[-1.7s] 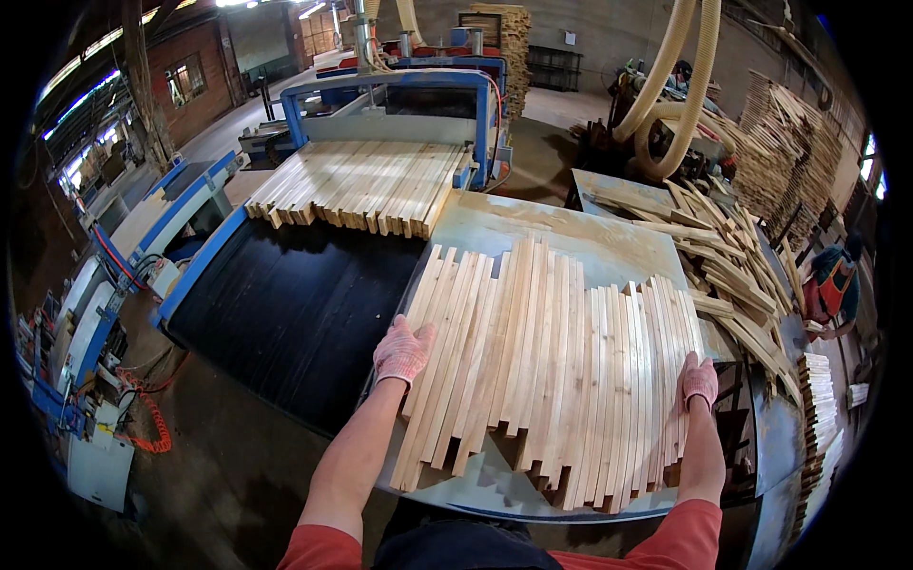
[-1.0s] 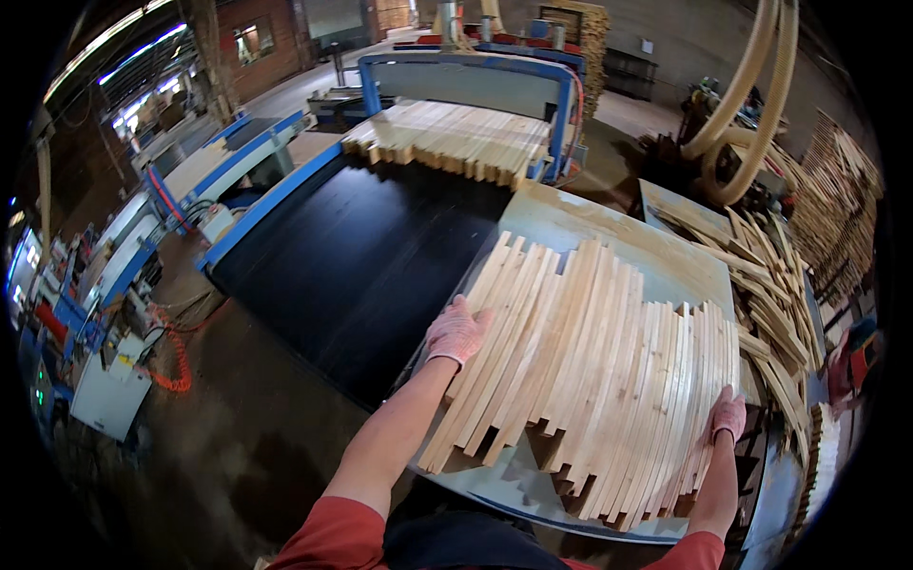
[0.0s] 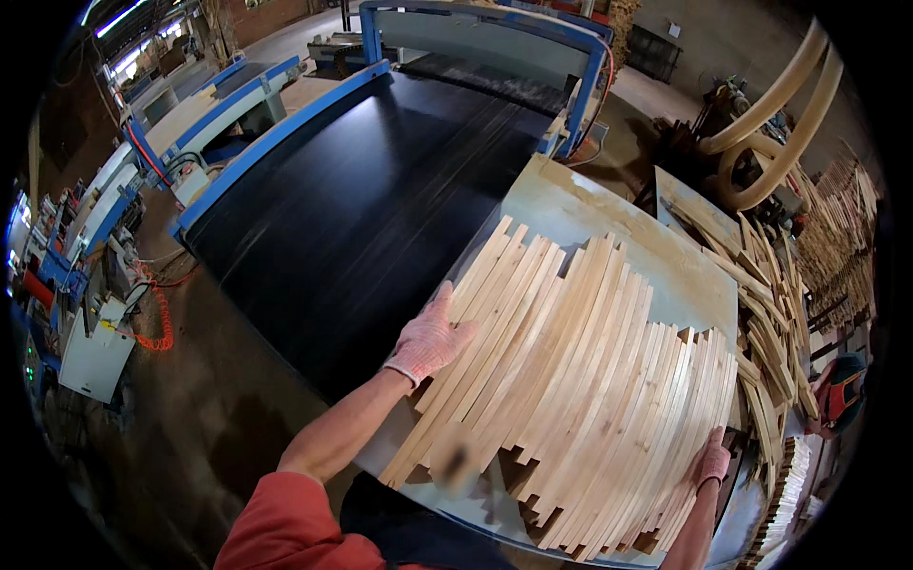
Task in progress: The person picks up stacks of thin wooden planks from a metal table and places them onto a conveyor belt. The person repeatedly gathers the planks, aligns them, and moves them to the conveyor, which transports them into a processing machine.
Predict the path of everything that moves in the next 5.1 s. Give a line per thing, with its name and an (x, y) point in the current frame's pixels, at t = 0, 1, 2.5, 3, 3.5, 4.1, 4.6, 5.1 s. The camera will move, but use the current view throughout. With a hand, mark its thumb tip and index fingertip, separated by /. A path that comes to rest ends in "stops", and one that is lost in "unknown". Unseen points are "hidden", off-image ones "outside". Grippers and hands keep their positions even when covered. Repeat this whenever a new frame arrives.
wide batch of thin wooden planks: (578, 392) (589, 412) hidden hidden hidden hidden hidden hidden
left hand: (475, 327)/(441, 284) (448, 283)/(401, 249) outside outside outside outside (736, 554)/(738, 541) (760, 531)/(759, 525)
right hand: (722, 427)/(705, 451) (671, 430)/(665, 445) outside outside outside outside outside outside

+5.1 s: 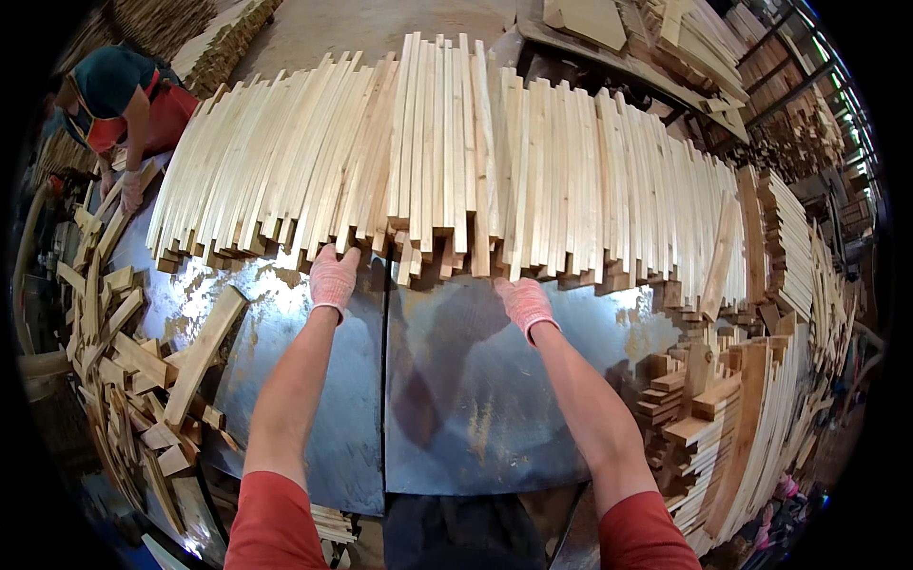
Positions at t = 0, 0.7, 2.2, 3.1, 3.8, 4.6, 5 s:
stacked bundle of thin wooden planks: (432, 160) (441, 234) (444, 441) (461, 514) outside hidden hidden
left hand: (354, 251)/(337, 258) (343, 334)/(329, 345) (353, 443)/(336, 409) (400, 540)/(400, 522) outside outside outside
right hand: (497, 283)/(512, 296) (494, 362)/(506, 372) (543, 432)/(545, 405) (548, 508)/(536, 485) (506, 558)/(487, 536) outside outside

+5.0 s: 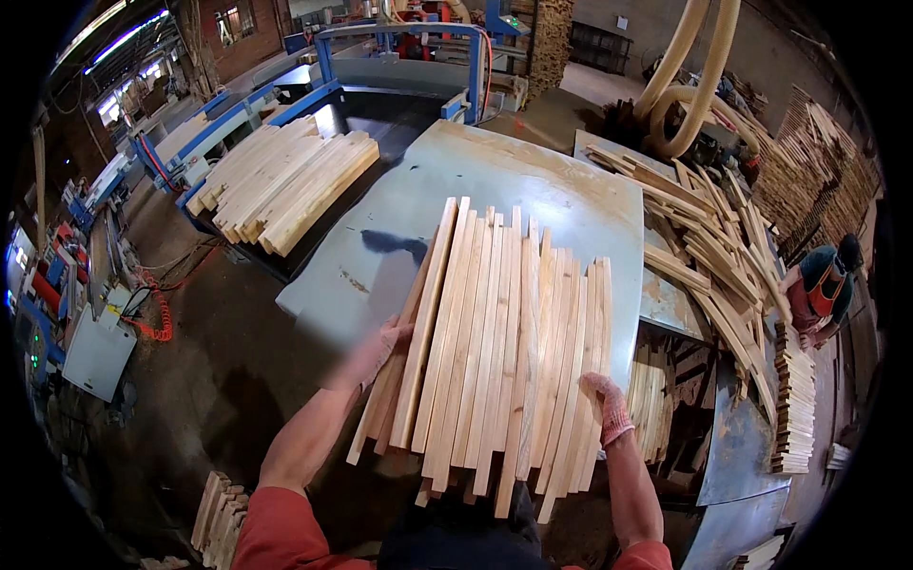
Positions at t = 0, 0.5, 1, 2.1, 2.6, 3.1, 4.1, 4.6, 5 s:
wide batch of thin wooden planks: (282, 182) (282, 182) (282, 182) (282, 182) (282, 182) (281, 196) (360, 111) stops
stacked bundle of thin wooden planks: (492, 349) (476, 271) (479, 243) (469, 248) stops
small handful of wooden planks: (435, 321) (416, 246) (438, 220) (351, 192) (344, 205) (370, 107) stops
left hand: (404, 324)/(413, 323) (408, 230)/(412, 229) (445, 217)/(428, 207) (351, 199)/(338, 183) (341, 216)/(336, 184) (233, 202)/(228, 184) (203, 216)/(212, 216) (228, 347)/(229, 353) (241, 322)/(242, 328)
right hand: (592, 374)/(585, 373) (571, 294)/(566, 295) (559, 271)/(571, 283) (565, 271)/(571, 281) (572, 234)/(598, 222) (351, 225)/(371, 214) (342, 204)/(362, 203) (320, 222)/(340, 212) (312, 220)/(335, 206)

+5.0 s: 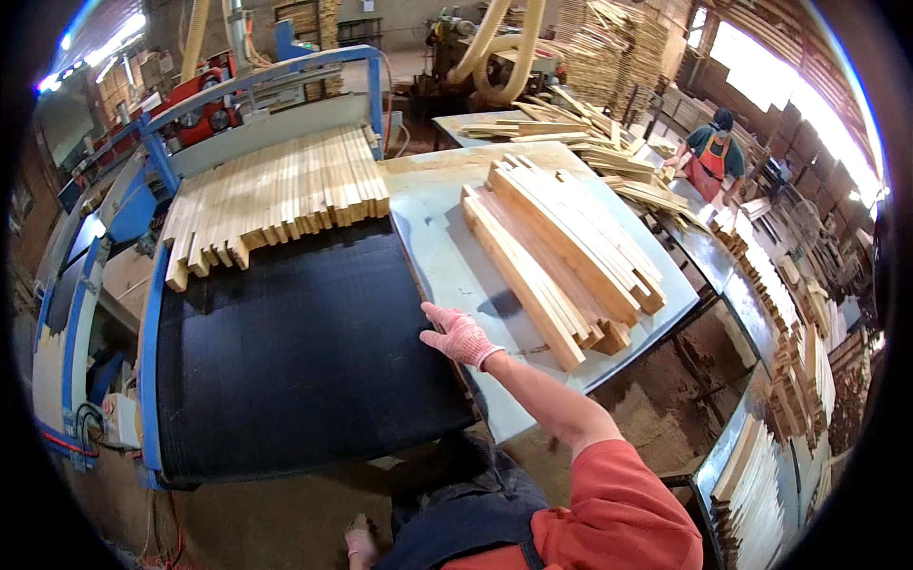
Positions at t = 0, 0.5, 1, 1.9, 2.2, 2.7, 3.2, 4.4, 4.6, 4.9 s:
stacked bundle of thin wooden planks: (561, 256) (556, 257) (545, 262) (529, 266) (539, 273) (528, 283) (519, 284) (507, 270) stops
left hand: (372, 517)/(375, 521) (456, 418)/(467, 409) (581, 253)/(534, 242) (481, 295)/(455, 272) (477, 294)/(448, 279) (446, 299)/(428, 287) (456, 291)/(436, 273) stops
right hand: (428, 335)/(432, 303) (577, 236)/(596, 204) (580, 221)/(584, 231) (489, 283)/(507, 284) (518, 294)/(516, 270) (626, 242)/(637, 244) (615, 243)/(623, 258) (613, 249)/(612, 243) (614, 252)/(611, 238) (616, 258)/(611, 240)

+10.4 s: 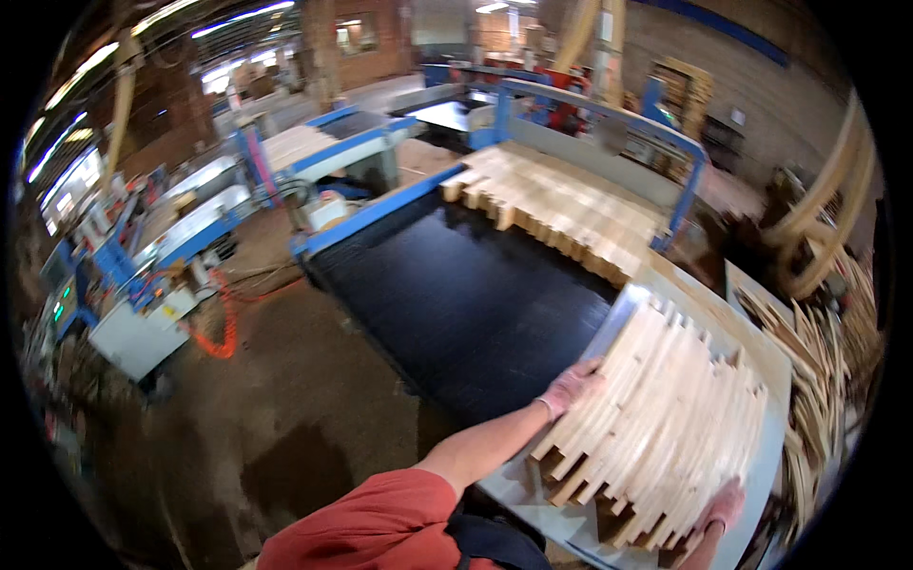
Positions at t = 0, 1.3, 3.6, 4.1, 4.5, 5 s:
stacked bundle of thin wooden planks: (656, 423) (668, 426) (567, 338) (436, 235) (476, 257) (546, 314)
left hand: (605, 379)/(612, 364) (598, 378)/(603, 362) (513, 326)/(510, 296) (411, 231)/(396, 212) (431, 214)/(426, 204) (579, 497)/(583, 507)
right hand: (734, 485)/(738, 489) (738, 482)/(733, 499) (669, 432)/(664, 456) (510, 303)/(520, 327) (487, 335)/(487, 333) outside

